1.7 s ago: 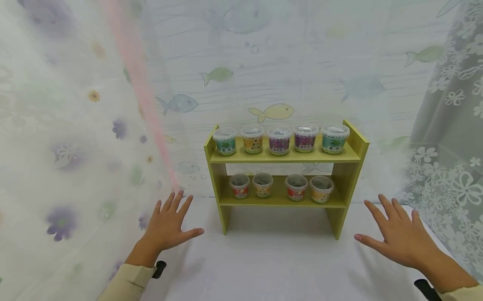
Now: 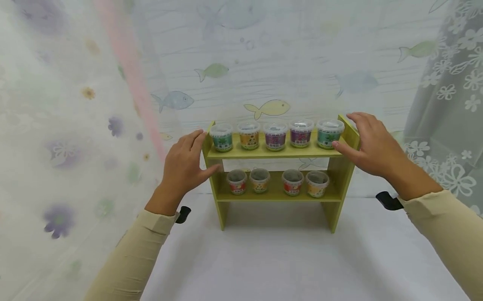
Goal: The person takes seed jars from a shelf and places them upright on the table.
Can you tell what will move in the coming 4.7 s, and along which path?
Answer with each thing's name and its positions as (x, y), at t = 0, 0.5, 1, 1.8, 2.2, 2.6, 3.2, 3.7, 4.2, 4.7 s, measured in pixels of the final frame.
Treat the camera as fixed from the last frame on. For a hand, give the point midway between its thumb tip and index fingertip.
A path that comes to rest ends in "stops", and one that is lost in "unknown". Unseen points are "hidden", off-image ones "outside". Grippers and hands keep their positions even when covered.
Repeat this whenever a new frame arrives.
teal-label seed jar: (329, 134) (329, 134) (328, 134) (334, 137) (333, 139) (319, 148) (299, 177) (277, 204) (262, 226) (249, 243)
left hand: (211, 151) (213, 152) (213, 153) (215, 155) (216, 155) (216, 156) stops
right hand: (338, 129) (331, 122) (325, 124) (330, 125) (330, 130) (318, 139) (295, 171) (271, 202) (254, 227) (242, 242)

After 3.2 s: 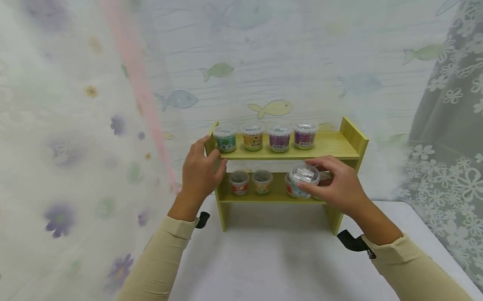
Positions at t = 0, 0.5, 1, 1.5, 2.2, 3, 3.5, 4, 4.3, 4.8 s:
teal-label seed jar: (303, 180) (281, 207) (264, 229) (251, 245) (238, 251) stops
right hand: (300, 174) (274, 205) (256, 229) (244, 244) (232, 250) (231, 249) (231, 248) (232, 247) (232, 247) (234, 241)

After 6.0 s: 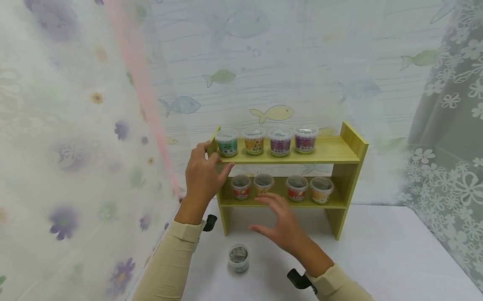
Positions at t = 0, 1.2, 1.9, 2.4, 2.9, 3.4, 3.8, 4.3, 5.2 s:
right hand: (251, 214) (271, 178) (287, 155) (300, 137) (306, 128) (306, 130) (307, 130) (308, 130) (304, 134)

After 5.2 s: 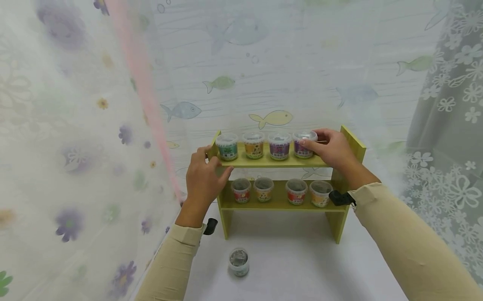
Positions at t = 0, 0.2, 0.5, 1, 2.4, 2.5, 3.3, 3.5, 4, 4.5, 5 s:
purple-label seed jar: (305, 144) (305, 144) (306, 145) (307, 147) (309, 158) (308, 160) (288, 198) (284, 207) (276, 224) (270, 241) (267, 256)
right hand: (302, 137) (302, 137) (303, 138) (306, 140) (309, 153) (308, 155) (288, 197) (283, 205) (274, 221) (267, 239) (265, 252)

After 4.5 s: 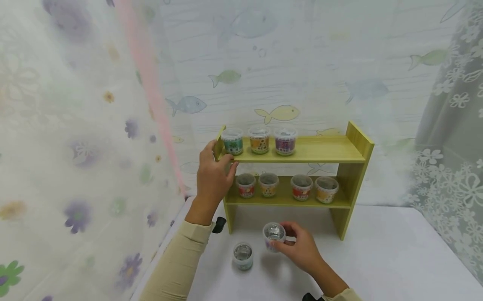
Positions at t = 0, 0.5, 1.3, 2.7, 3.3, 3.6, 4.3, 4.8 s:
purple-label seed jar: (274, 236) (271, 249) (266, 255) stops
right hand: (271, 233) (268, 246) (265, 254) (262, 255) (264, 244) (266, 236) (268, 218) (270, 203)

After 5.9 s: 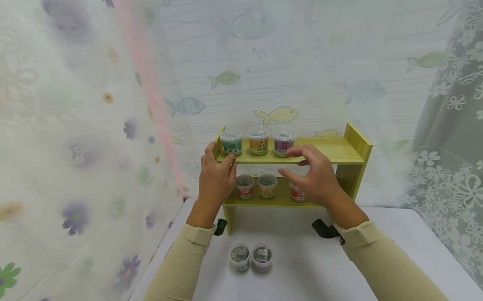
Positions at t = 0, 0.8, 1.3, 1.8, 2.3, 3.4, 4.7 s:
purple-label seed jar: (284, 143) (284, 143) (284, 142) (285, 142) (286, 142) (288, 144) (293, 151)
right hand: (281, 163) (286, 136) (285, 132) (287, 133) (286, 135) (284, 135) (291, 144)

